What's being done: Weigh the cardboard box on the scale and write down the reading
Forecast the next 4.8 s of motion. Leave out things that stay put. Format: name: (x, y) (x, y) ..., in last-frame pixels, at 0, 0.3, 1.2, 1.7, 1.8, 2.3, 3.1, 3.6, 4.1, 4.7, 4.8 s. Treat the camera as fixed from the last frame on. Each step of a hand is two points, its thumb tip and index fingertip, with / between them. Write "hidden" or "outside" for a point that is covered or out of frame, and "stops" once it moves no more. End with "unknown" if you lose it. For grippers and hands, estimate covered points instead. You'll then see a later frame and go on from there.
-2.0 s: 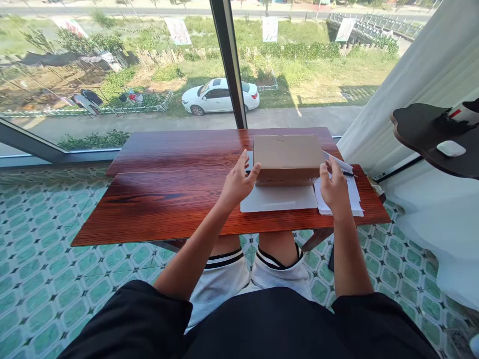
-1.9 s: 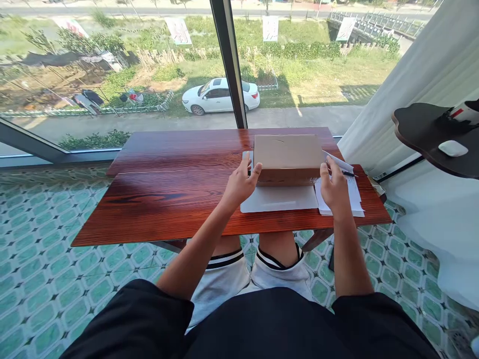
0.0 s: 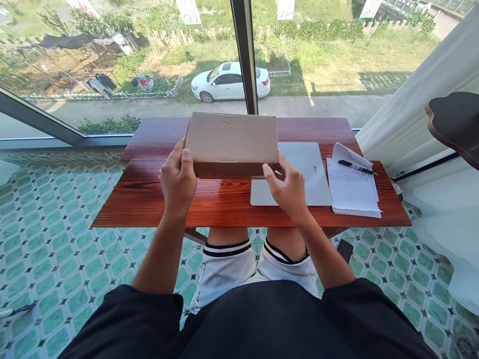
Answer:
brown cardboard box: (232, 145) (208, 151) (205, 164) (210, 165) stops
black pen: (356, 168) (356, 168) (356, 168) (356, 168) (356, 168) (356, 168) (356, 168) (352, 165) (376, 175) (375, 173) (374, 172)
left hand: (186, 151)/(187, 137) (162, 158)/(163, 144) unknown
right hand: (265, 167)/(272, 147) (239, 175)/(247, 153) (229, 183)/(241, 166) (240, 183)/(245, 166) (247, 181)/(250, 166) (326, 157)/(322, 150) (368, 171)/(371, 167) (375, 173)/(373, 172) (379, 168)/(385, 173) (365, 173)/(370, 183) (365, 173)/(368, 183)

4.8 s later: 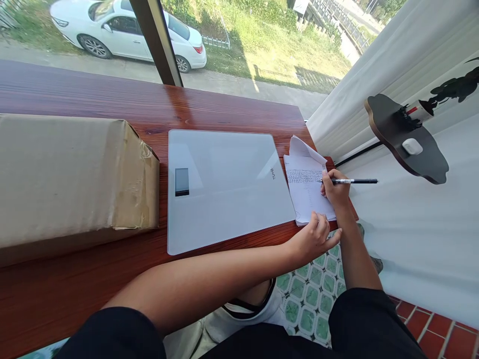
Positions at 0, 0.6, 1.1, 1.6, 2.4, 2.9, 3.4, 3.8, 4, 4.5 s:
black pen: (349, 182) (344, 181) (345, 181) (344, 181) (345, 181) (344, 179) (345, 180) (352, 185) (328, 174) (329, 164)
right hand: (323, 172)/(325, 183) (321, 172)/(323, 184) (323, 171)/(324, 182) (323, 172)/(324, 182) (324, 171)/(324, 182) (323, 172)/(323, 183) (326, 170)/(325, 181) (335, 165)/(335, 168) (330, 169)/(335, 162) (333, 166)/(330, 162)

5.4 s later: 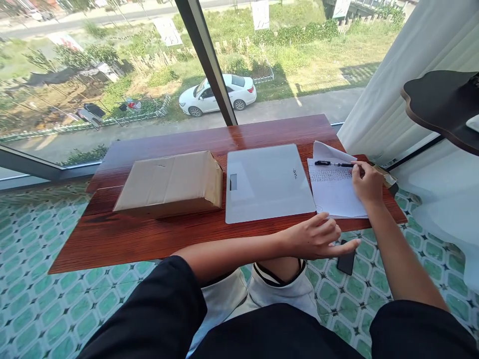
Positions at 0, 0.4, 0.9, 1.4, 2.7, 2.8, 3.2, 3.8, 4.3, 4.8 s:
brown cardboard box: (172, 183) (172, 183) (172, 183) (172, 183) (169, 185) (169, 185) (172, 185) (163, 180) (187, 170) (230, 161)
left hand: (331, 242)/(358, 244) (239, 222)/(246, 222) (107, 229)/(94, 221) (108, 217)/(102, 205) unknown
right hand: (356, 168)/(351, 163) (356, 170)/(352, 164) (358, 170)/(353, 165) (359, 169)/(359, 163) (199, 204)/(209, 178) (201, 203)/(208, 178) (209, 201)/(209, 178) (209, 201)/(209, 176) (222, 193)/(234, 169) (279, 170)/(274, 180)

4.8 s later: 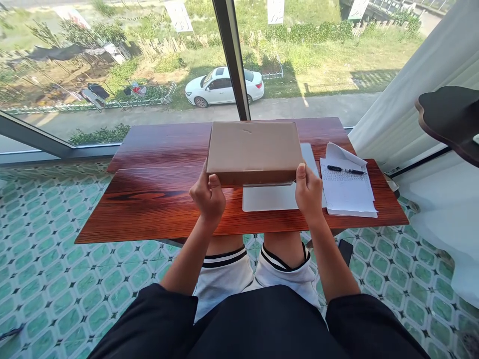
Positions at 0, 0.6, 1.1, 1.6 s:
brown cardboard box: (254, 153) (288, 154) (293, 156) (293, 156)
left hand: (213, 174)/(220, 179) (253, 169)/(255, 173) (258, 171)/(258, 165) (251, 171)/(259, 174)
right hand: (301, 165)/(292, 175) (341, 160)/(334, 181) stops

